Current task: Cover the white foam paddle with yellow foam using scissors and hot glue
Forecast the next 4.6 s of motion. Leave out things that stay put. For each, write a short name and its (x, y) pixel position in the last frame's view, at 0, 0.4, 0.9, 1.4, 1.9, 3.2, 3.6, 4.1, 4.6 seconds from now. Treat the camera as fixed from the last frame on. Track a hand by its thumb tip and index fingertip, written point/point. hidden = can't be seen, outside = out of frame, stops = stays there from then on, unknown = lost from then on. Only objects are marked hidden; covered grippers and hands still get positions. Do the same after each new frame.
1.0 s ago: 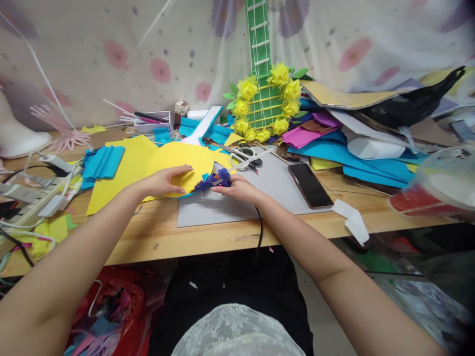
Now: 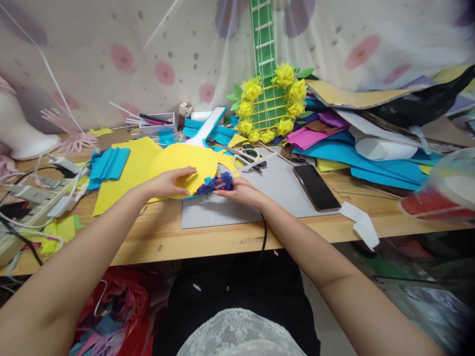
blue hot glue gun: (219, 183) (229, 179) (235, 175) (235, 174) (235, 174) (248, 165) (251, 160) (262, 157) (265, 156)
left hand: (192, 193)/(197, 171) (192, 193)/(197, 170) (193, 193)/(198, 173) (209, 182)/(202, 183) (205, 181)/(202, 183) (205, 176)/(202, 163) (209, 184)/(203, 164) (211, 178)/(204, 163) (215, 177)/(210, 164)
right hand: (214, 194)/(214, 188) (225, 188)/(225, 186) (229, 183)/(230, 181) (230, 182)/(233, 182) (230, 183)/(235, 186) (239, 170)/(244, 179) (243, 165)/(246, 174) (255, 153)/(253, 165) (260, 151)/(257, 162)

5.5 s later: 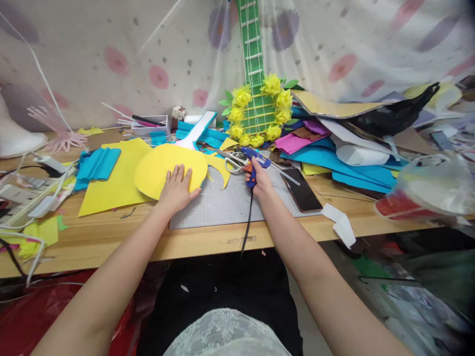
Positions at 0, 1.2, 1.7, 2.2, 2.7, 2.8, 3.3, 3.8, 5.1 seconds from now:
white foam paddle with yellow oval face and blue edge: (172, 167) (173, 167) (173, 167) (177, 165) (167, 165) (166, 165) (165, 165) (162, 165) (158, 166)
blue hot glue gun: (254, 160) (254, 160) (253, 161) (253, 158) (246, 161) (244, 162) (237, 165) (237, 165) (269, 159)
left hand: (199, 188)/(189, 170) (188, 164)/(184, 158) (201, 187)/(195, 169) (195, 193)/(194, 171) (198, 179)/(195, 166) (198, 175)/(197, 165) (192, 177)/(193, 167) (197, 169)/(189, 155) (118, 159)/(125, 160)
right hand: (252, 155)/(248, 165) (252, 154)/(247, 165) (250, 156)/(246, 165) (250, 155)/(246, 164) (241, 159)/(239, 166) (239, 160)/(238, 167) (231, 166)/(231, 174) (230, 166)/(231, 175) (262, 165)/(269, 164)

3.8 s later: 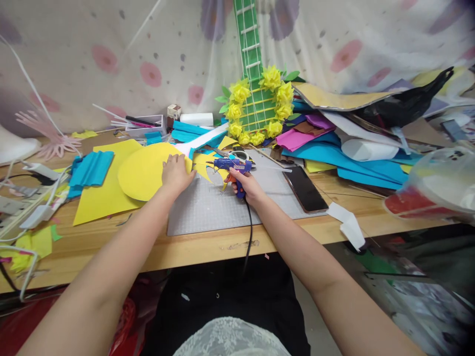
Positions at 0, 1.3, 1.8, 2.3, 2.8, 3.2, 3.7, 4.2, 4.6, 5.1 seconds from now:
white foam paddle with yellow oval face and blue edge: (157, 168) (153, 169) (153, 169) (153, 169) (148, 168) (138, 170) (144, 158) (142, 157) (144, 155) (156, 164)
blue hot glue gun: (235, 166) (270, 157) stops
white-handled scissors: (236, 155) (236, 155) (236, 155) (236, 155) (236, 155) (236, 155) (235, 157) (234, 159) (228, 150) (212, 163)
left hand: (194, 171)/(185, 157) (109, 164)/(117, 165) (110, 183)/(103, 183) unknown
right hand: (228, 168)/(229, 177) (263, 164)/(270, 162) (287, 152)/(310, 152) (184, 170)/(193, 167) (178, 170)/(179, 169) (171, 161)/(165, 154) (189, 140)/(188, 140) (233, 160)/(234, 155) (227, 152)/(232, 150) (203, 161)/(208, 171)

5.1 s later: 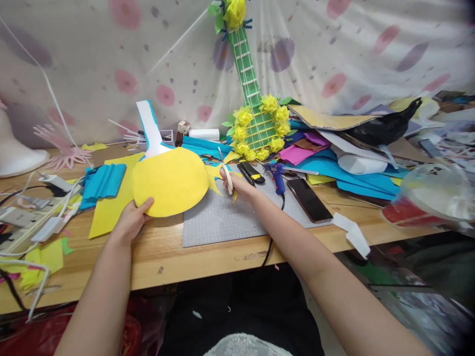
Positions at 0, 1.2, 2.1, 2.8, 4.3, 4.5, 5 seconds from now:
white foam paddle with yellow oval face and blue edge: (168, 175) (176, 178) stops
white-handled scissors: (226, 175) (218, 182) (220, 182) (223, 180) (227, 177) (223, 174) (219, 172)
right hand: (217, 173)/(221, 182) (211, 194)/(221, 188) (214, 192)/(225, 188) (218, 190)/(226, 185) (225, 186)/(233, 177) (221, 181)/(229, 175) (223, 177)/(227, 171)

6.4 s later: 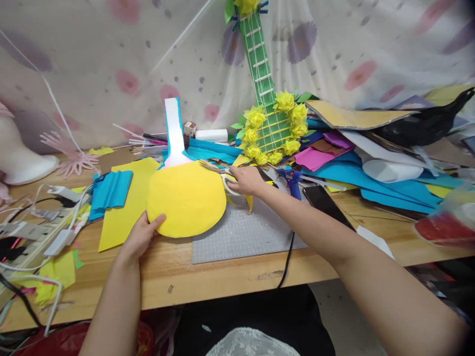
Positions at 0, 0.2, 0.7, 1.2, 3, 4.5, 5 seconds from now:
white foam paddle with yellow oval face and blue edge: (186, 191) (186, 191) (186, 192) (186, 191) (190, 189) hidden (139, 189)
white-handled scissors: (225, 175) (225, 174) (225, 173) (227, 172) (253, 183) stops
left hand: (166, 214)/(163, 206) (166, 214)/(164, 205) (166, 214)/(164, 205) (165, 214)/(164, 206) (155, 174)/(162, 175) unknown

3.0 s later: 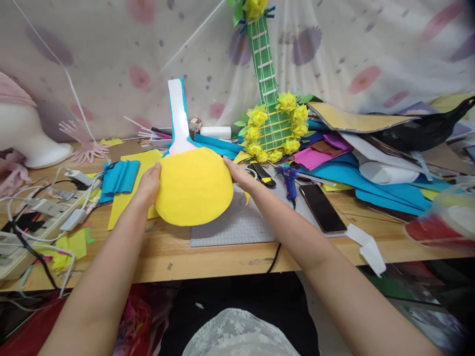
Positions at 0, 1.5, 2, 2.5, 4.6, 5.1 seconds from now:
white foam paddle with yellow oval face and blue edge: (192, 179) hidden (145, 177) (183, 216) (176, 202) (152, 214)
rectangular yellow foam sheet: (138, 186) (138, 186) (138, 186) (138, 186) hidden (157, 119)

